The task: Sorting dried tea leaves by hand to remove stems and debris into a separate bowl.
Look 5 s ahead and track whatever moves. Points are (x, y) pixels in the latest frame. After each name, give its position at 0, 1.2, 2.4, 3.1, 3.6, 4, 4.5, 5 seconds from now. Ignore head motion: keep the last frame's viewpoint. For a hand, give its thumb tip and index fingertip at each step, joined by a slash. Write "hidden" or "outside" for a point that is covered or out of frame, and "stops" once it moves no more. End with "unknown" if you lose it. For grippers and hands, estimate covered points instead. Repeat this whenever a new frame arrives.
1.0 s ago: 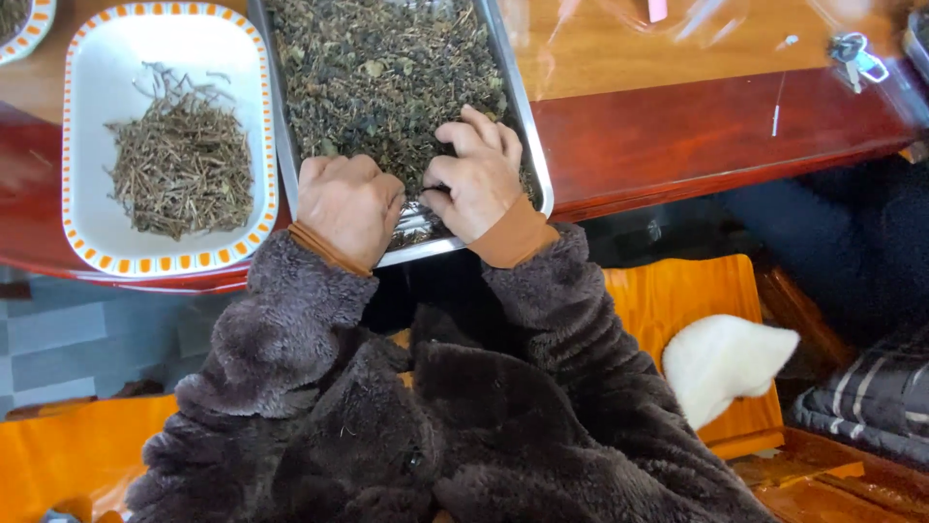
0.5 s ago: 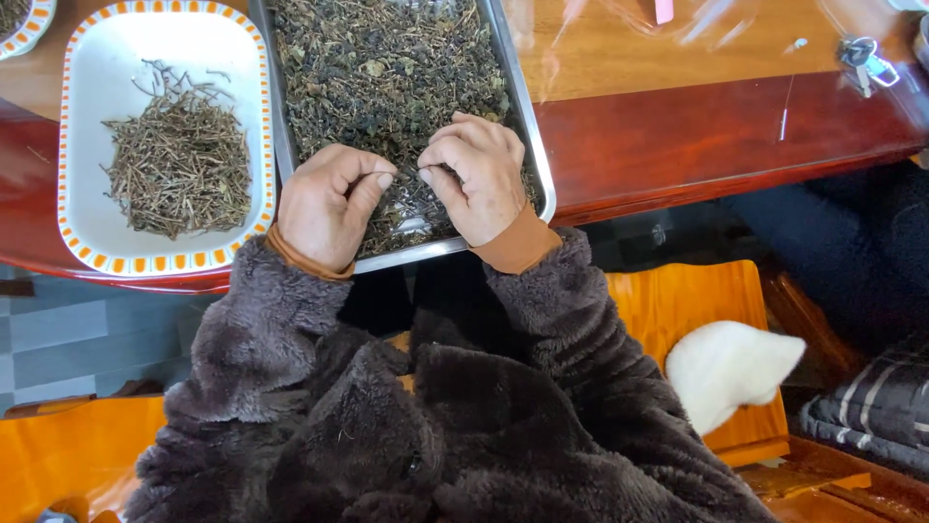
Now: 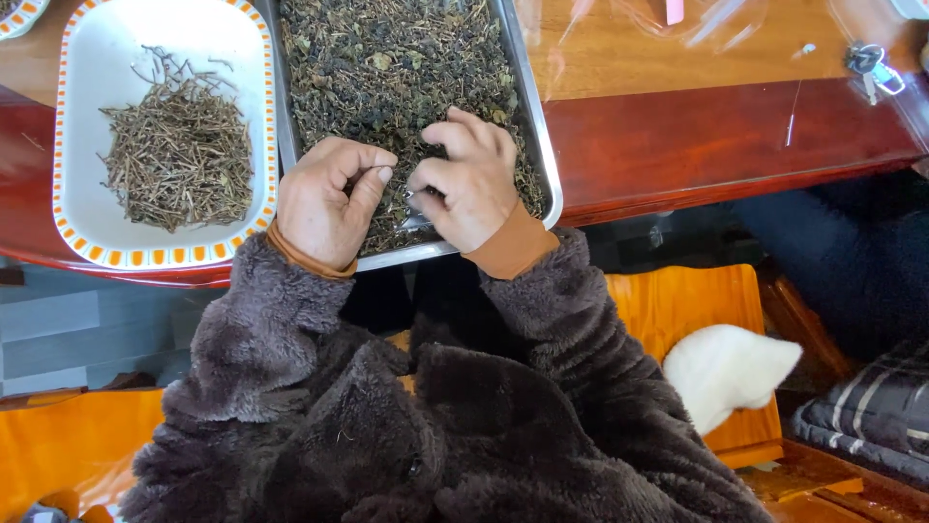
small dried tea sprig: hidden hidden (418, 171) (410, 178) (397, 183) hidden hidden hidden
left hand: (379, 160)/(391, 161) (384, 158)/(384, 172) (286, 148)/(259, 114) (401, 172)/(408, 177) (397, 176)/(391, 184) (379, 176)/(369, 190) (389, 175)/(384, 162) (398, 181)/(403, 186)
right hand: (413, 190)/(418, 190) (411, 186)/(417, 183) (420, 169)/(424, 174) (411, 178)/(418, 181) (437, 152)/(427, 150) (420, 192)/(409, 182) (421, 170)/(420, 171) (411, 176)/(415, 182)

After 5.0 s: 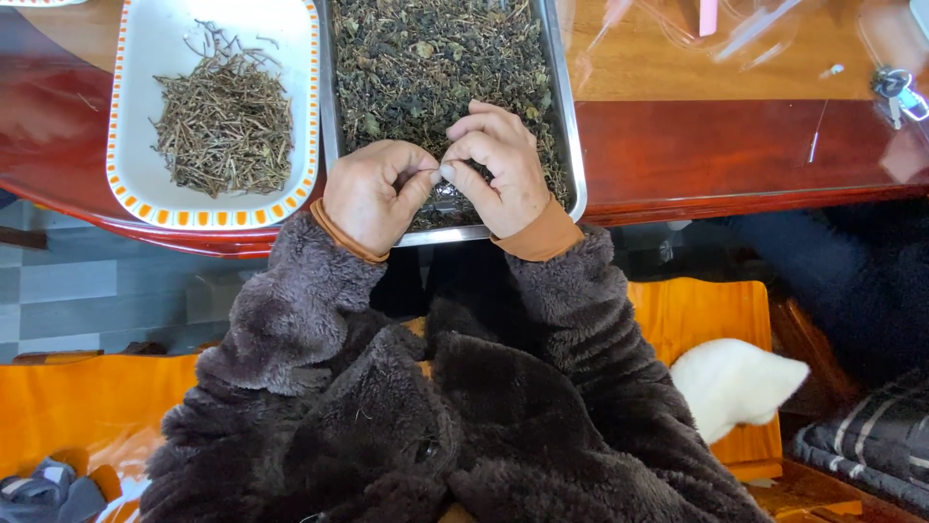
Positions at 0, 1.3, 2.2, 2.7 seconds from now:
small dried tea sprig: hidden (449, 156) (438, 172) (438, 175)
left hand: (431, 165)/(435, 170) (400, 182)/(404, 172) (444, 181)/(439, 174) (440, 183)/(439, 174)
right hand: (444, 161)/(446, 168) (447, 154)/(446, 146) (441, 170)/(451, 183) (440, 169)/(442, 180)

